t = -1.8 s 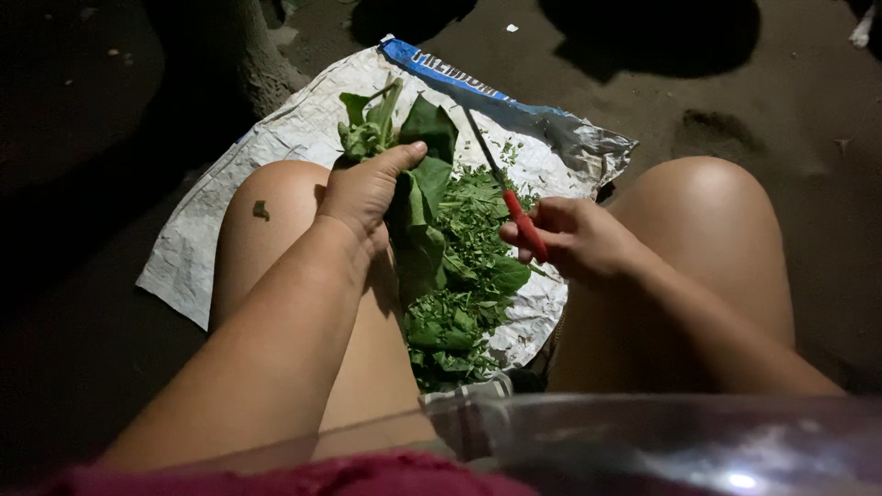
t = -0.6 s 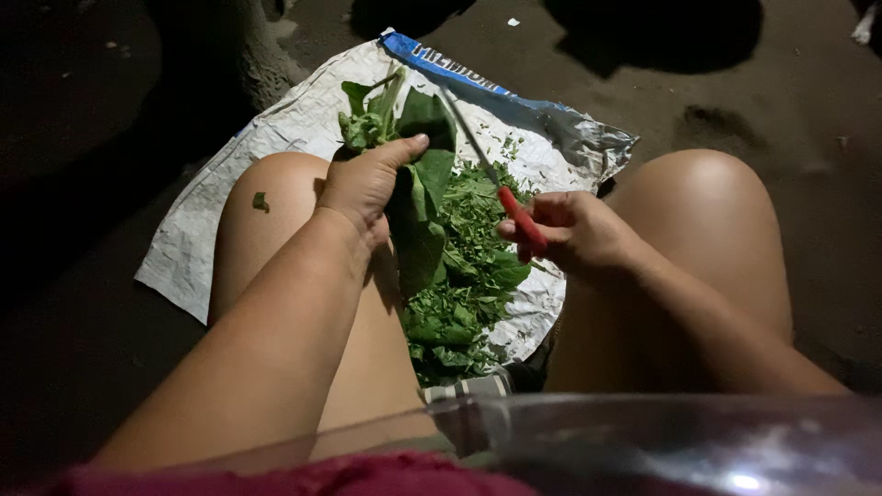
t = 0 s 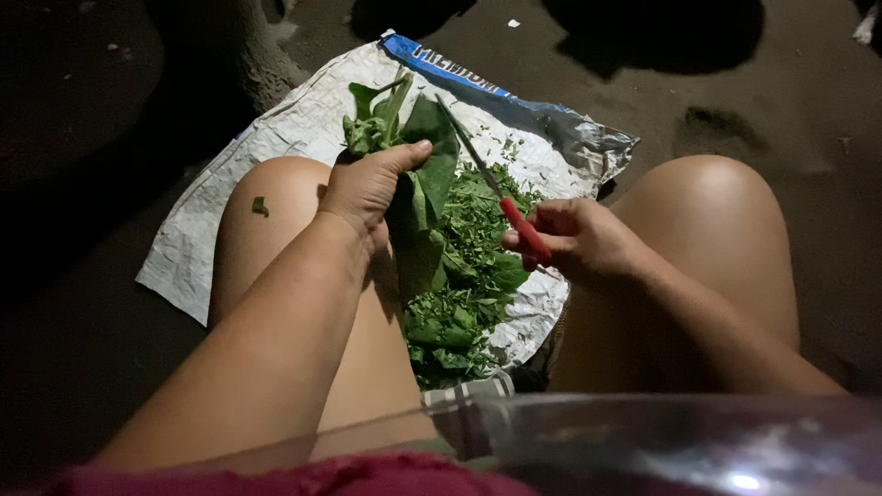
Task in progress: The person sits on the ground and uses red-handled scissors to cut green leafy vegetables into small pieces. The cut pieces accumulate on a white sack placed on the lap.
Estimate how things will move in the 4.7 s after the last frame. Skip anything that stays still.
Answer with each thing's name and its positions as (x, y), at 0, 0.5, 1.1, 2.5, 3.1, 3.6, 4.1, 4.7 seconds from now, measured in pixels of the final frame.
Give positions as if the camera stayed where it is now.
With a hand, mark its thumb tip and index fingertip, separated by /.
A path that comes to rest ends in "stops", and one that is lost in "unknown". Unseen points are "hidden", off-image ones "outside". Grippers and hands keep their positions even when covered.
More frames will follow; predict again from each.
right hand: (517, 237)/(530, 252) (512, 252)/(525, 258) (518, 250)/(530, 257) (512, 257)/(520, 258) (524, 241)/(523, 247) (507, 254)/(517, 260) (506, 251)/(525, 262) (505, 245)/(533, 258)

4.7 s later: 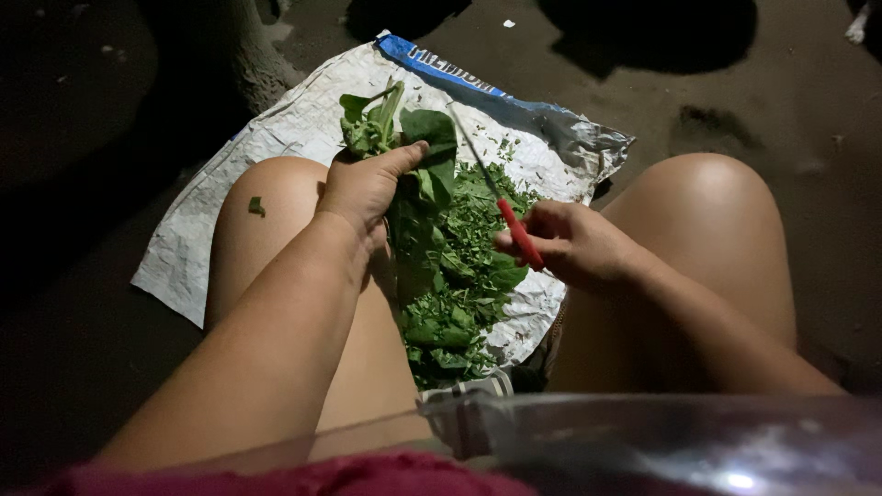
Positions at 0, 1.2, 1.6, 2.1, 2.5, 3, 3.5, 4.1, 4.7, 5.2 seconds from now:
left hand: (422, 143)/(411, 150) (427, 149)/(419, 155) (424, 146)/(425, 151) (425, 150)/(427, 152) (420, 143)/(423, 152) (426, 148)/(427, 146) (426, 148)/(428, 159) (422, 146)/(427, 151) (422, 145)/(432, 138) (419, 142)/(427, 140)
right hand: (502, 243)/(530, 256) (507, 234)/(524, 248) (503, 247)/(520, 252) (513, 242)/(521, 251) (524, 237)/(528, 243) (514, 247)/(519, 250) (517, 242)/(523, 249) (530, 246)/(524, 249) (525, 250)/(521, 250) (529, 254)/(532, 254)

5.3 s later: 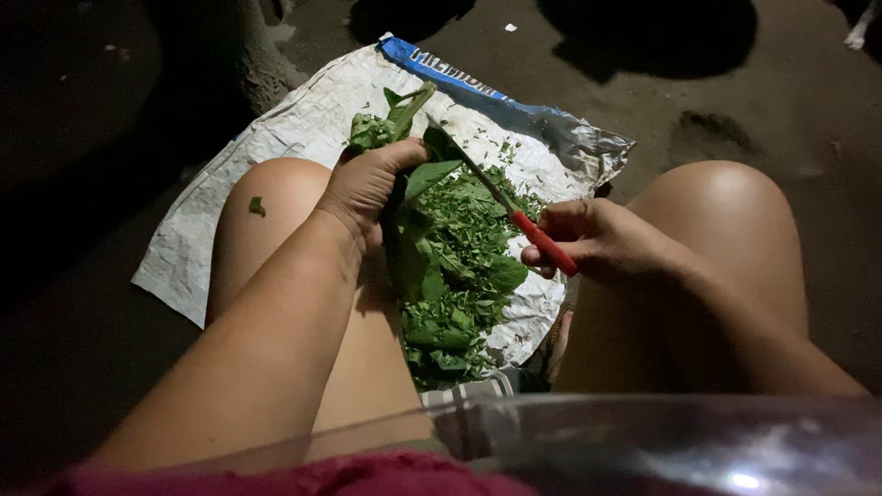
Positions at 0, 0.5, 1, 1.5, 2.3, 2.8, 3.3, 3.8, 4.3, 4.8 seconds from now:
red-handled scissors: (517, 215) (503, 212) (492, 206) (501, 201) (501, 202) (495, 207) (494, 211) (498, 204) (503, 196) (493, 211)
bunch of leafy greens: (405, 171) (404, 166) (399, 164) (405, 166) (417, 184) (411, 170) (405, 169) (403, 166) (408, 170) (408, 171)
left hand: (426, 148)/(433, 147) (423, 136)/(415, 125) (418, 134)/(411, 123) (424, 136)/(421, 134) (447, 153)/(444, 160) (427, 139)/(430, 141) (424, 140)/(428, 145) (423, 133)/(427, 144) (429, 138)/(432, 146) (424, 143)/(429, 149)
right hand: (530, 256)/(539, 260) (515, 252)/(524, 257) (497, 246)/(518, 255) (500, 244)/(521, 256) (504, 246)/(527, 251) (501, 240)/(517, 249) (498, 251)/(519, 259) (506, 245)/(523, 254) (508, 236)/(518, 245) (500, 253)/(519, 257)

